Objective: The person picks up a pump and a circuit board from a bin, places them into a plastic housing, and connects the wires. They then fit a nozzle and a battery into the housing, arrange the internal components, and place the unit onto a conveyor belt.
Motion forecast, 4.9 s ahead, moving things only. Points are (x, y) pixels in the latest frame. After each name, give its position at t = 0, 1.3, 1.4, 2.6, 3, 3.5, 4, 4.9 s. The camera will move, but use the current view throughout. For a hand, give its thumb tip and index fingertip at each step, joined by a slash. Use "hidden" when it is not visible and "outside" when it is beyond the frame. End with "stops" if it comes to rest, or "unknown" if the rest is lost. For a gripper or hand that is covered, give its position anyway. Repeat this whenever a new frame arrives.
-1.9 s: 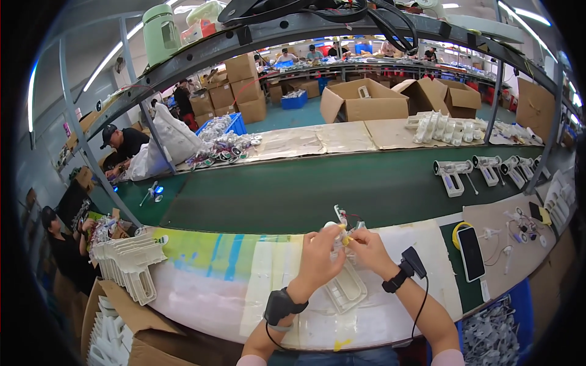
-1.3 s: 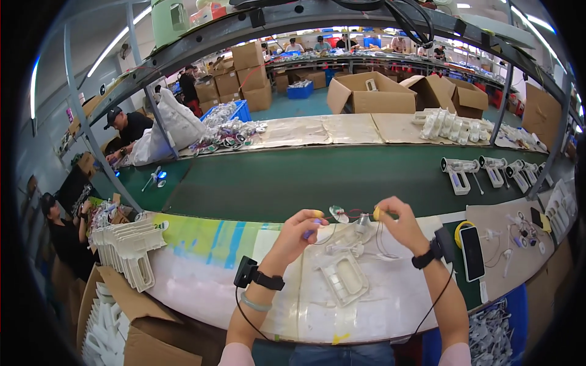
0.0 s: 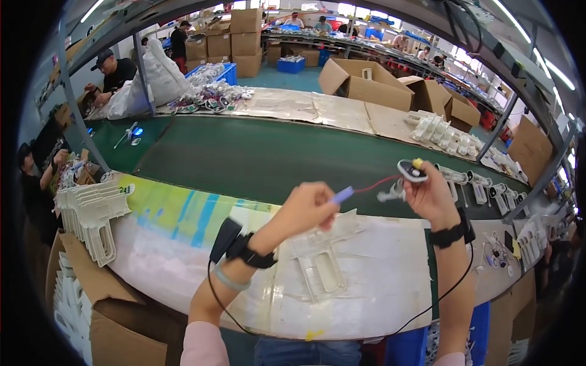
white plastic toy gun housing: (318, 252) (323, 238) (324, 238) (321, 254) (321, 255) (318, 254) (325, 268) (310, 284)
purple cylindrical battery: (342, 195) hidden hidden (308, 270) (299, 273) (293, 307) stops
round white end cap with circuit board: (412, 170) (293, 249) (293, 250) (291, 251) (290, 251) (289, 252) (292, 257) (279, 271)
silver motor and pump assembly: (396, 190) hidden hidden (358, 258) (358, 258) (358, 258) (358, 258) (331, 281)
left hand: (337, 204)/(334, 206) (302, 262)/(293, 238) (302, 263)/(293, 239) (301, 262)/(295, 239) (300, 262)/(294, 240) (298, 263)/(293, 239) (304, 266)/(298, 244) (284, 283)/(283, 260)
right hand: (419, 159)/(408, 166) (297, 249)/(305, 247) (298, 250)/(305, 247) (333, 296)/(326, 276) (329, 288)/(324, 280) (323, 273)/(315, 267) (323, 277)/(316, 271) (365, 285)/(365, 276)

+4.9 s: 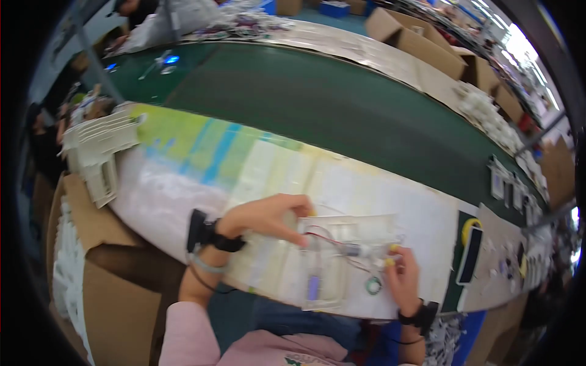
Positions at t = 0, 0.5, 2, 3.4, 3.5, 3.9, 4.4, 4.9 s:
silver motor and pump assembly: (355, 250) (354, 257) hidden (354, 247) (352, 247) (342, 239) (337, 244) (337, 244)
green ring circuit board with white nozzle: (373, 285) (373, 285) (368, 302) (382, 187) (385, 190) (392, 199) (394, 209) (340, 338)
left hand: (306, 247)/(311, 218) (306, 247)/(313, 220) (362, 287)/(364, 286) (352, 215)/(342, 209) (354, 218)/(346, 211) (361, 222)/(356, 217) (365, 231)/(360, 226) (332, 312)/(343, 308)
right hand: (390, 265)/(393, 255) (374, 270)/(373, 250) (338, 318)/(337, 302) (374, 263)/(377, 242) (367, 265)/(368, 244) (366, 255)/(360, 238) (370, 254)/(374, 237) (354, 337)/(360, 332)

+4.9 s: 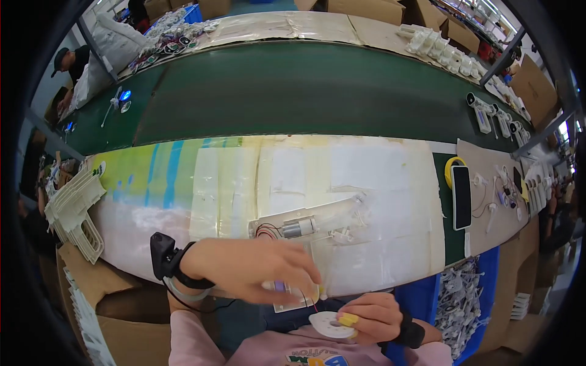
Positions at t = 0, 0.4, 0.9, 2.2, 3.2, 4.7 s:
white plastic toy gun housing: (300, 238) (296, 229) (294, 249) (295, 244) (291, 242) (299, 242)
green ring circuit board with white nozzle: (331, 324) (307, 304) (336, 265) (367, 215) (372, 219) (360, 214)
white bottle connector with tube: (342, 235) (342, 235) hidden hidden hidden (352, 225)
left hand: (303, 302)/(313, 296) (333, 258)/(316, 259) (336, 209)/(332, 196) (346, 223)/(348, 215) (346, 231)/(347, 216) (306, 260)/(306, 237)
right hand: (342, 320)/(344, 315) (314, 314)/(321, 306) (341, 273)/(349, 268) (376, 222)/(375, 212) (379, 227)/(379, 219) (358, 232)/(361, 226)

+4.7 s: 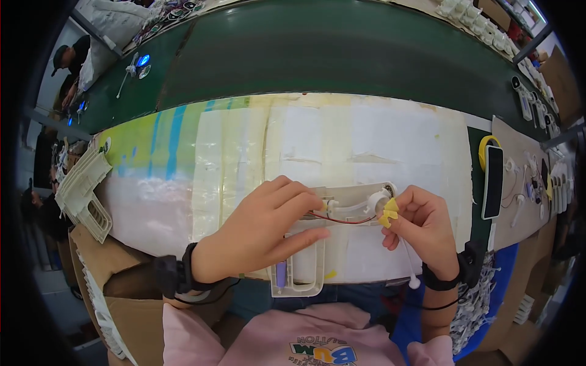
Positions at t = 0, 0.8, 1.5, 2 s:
white bottle connector with tube: (377, 203) (374, 210) (363, 227) (362, 226)
left hand: (320, 247)/(322, 220) (332, 226)/(332, 215) (335, 216)/(329, 214) (313, 227)/(308, 219)
right hand: (385, 216)/(389, 209) (386, 224)/(390, 194) (363, 243)/(366, 232) (370, 248)/(374, 239)

